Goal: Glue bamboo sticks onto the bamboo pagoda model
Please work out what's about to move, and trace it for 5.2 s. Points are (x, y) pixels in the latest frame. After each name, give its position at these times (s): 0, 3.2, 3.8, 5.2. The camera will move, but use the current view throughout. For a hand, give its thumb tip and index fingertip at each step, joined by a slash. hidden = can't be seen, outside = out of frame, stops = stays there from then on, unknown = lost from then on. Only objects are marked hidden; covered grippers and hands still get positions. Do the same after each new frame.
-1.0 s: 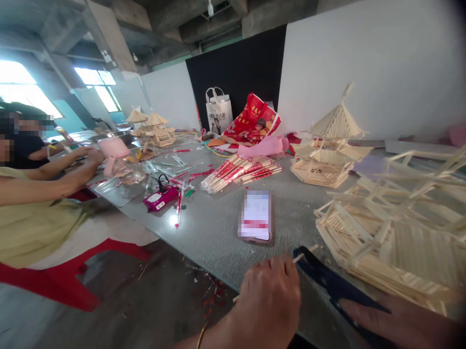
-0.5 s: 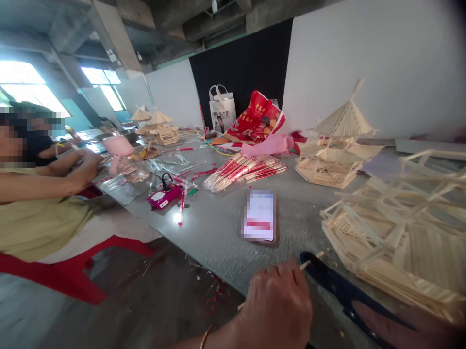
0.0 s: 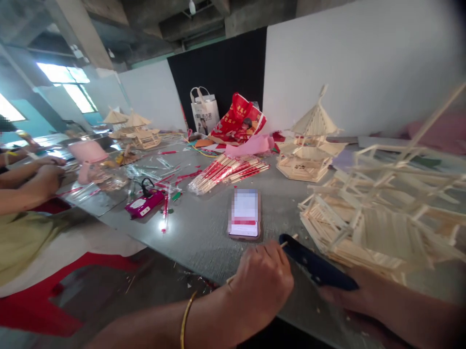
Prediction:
dark blue cutting pliers: (315, 264) outside stops
thin bamboo stick: (272, 252) (376, 298) outside (461, 297)
left hand: (272, 263)/(275, 259) (382, 295)/(377, 308) outside/(465, 334) outside
right hand: (321, 290)/(346, 316) outside outside outside

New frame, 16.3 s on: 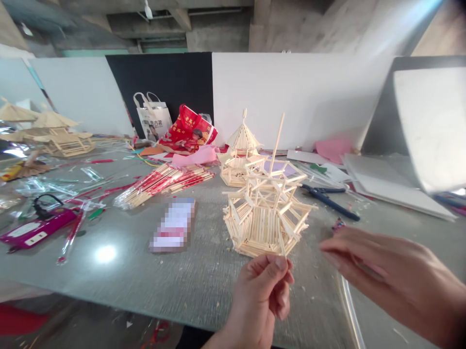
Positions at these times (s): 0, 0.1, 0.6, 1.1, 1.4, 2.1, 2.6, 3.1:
thin bamboo stick: (282, 251) (283, 250) (283, 242) stops
left hand: (285, 257)/(287, 271) (287, 256)/(290, 270) (283, 246)/(289, 261) (282, 246)/(290, 252) (282, 248)/(292, 251) (284, 247)/(292, 250) (291, 252)/(294, 251) (290, 248)/(295, 247)

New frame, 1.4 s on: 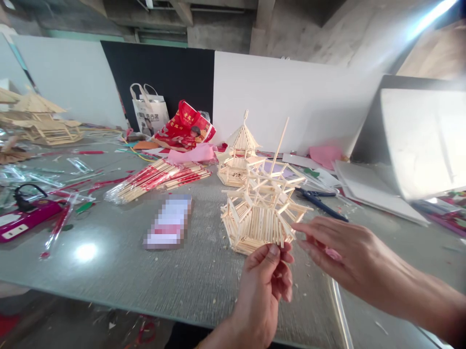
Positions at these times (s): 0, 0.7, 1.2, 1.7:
right hand: (310, 245)/(294, 227) (314, 247)/(297, 231) (324, 249)/(307, 231) (329, 251)/(314, 232)

